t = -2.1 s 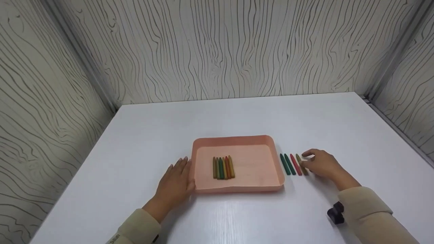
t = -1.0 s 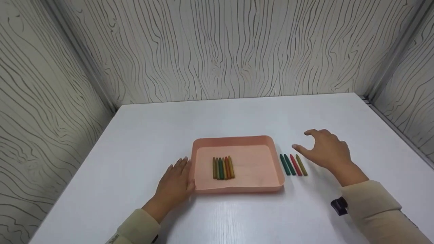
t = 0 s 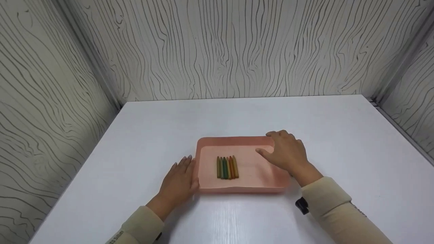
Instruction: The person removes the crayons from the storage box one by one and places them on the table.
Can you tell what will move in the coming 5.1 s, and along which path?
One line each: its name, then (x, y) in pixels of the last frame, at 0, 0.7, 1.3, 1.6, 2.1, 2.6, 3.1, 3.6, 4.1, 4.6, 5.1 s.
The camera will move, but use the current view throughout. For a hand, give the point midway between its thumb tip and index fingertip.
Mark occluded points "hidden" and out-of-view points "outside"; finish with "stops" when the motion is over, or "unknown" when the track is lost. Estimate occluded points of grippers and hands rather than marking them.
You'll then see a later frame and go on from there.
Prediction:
yellow crayon: (236, 167) (236, 167) (236, 167) (236, 167) (236, 166) (235, 166) (236, 166) (240, 157) (262, 151) (282, 149) (301, 155)
right hand: (268, 148) (252, 157) (244, 164) (243, 165) (241, 168) (241, 169) (240, 169) (244, 161) (267, 152) (286, 152) (305, 158)

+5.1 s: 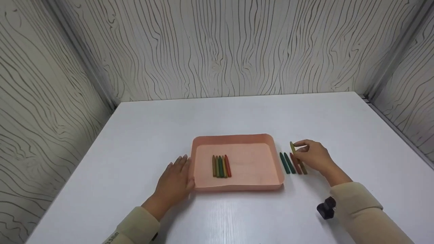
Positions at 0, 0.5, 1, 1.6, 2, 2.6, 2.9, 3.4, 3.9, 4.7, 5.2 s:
yellow crayon: (296, 152) (304, 160) (305, 163) stops
right hand: (299, 155) (309, 163) (309, 165) (313, 160) (317, 152) (311, 142) (305, 139) (281, 137) (260, 142) (241, 158) (236, 162)

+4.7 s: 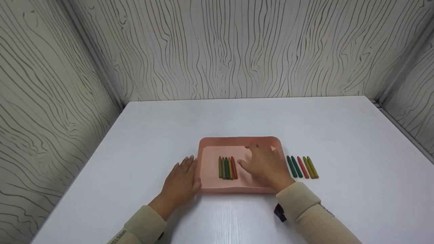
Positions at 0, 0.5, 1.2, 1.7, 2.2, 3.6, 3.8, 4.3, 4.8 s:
red crayon: (235, 167) (235, 167) (235, 167) (234, 168) (235, 169) (233, 165) (238, 161) (249, 152) (269, 144)
right hand: (247, 160) (243, 164) (240, 169) (239, 171) (240, 172) (242, 174) (245, 170) (256, 160) (275, 153)

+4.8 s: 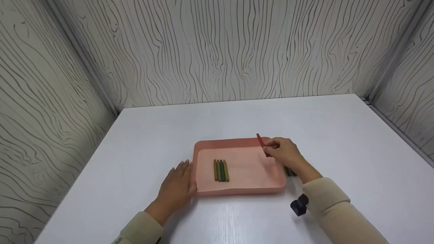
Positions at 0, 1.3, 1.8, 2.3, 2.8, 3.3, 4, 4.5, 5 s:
red crayon: (262, 145) (311, 160) (312, 164) stops
right hand: (269, 153) (318, 169) (320, 173) (321, 169) (321, 157) (308, 144) (272, 143) (254, 151) (243, 160)

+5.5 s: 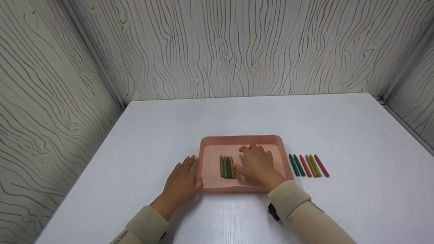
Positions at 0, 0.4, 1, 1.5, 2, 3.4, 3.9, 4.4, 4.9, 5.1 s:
yellow crayon: (233, 167) (233, 167) (232, 168) (232, 169) (234, 169) (282, 145) (305, 149) (322, 156) (327, 164) (327, 166)
right hand: (242, 165) (239, 168) (236, 170) (237, 173) (239, 174) (288, 150) (311, 154) (327, 162) (332, 169) (330, 170)

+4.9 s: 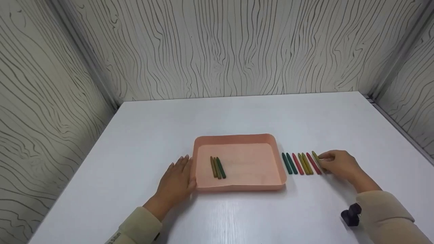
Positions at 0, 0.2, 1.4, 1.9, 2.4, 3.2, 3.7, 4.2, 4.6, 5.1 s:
right hand: (324, 166) (322, 168) (330, 148) (322, 137) (296, 136) (248, 147) (235, 158) (230, 164) (229, 167) (227, 174)

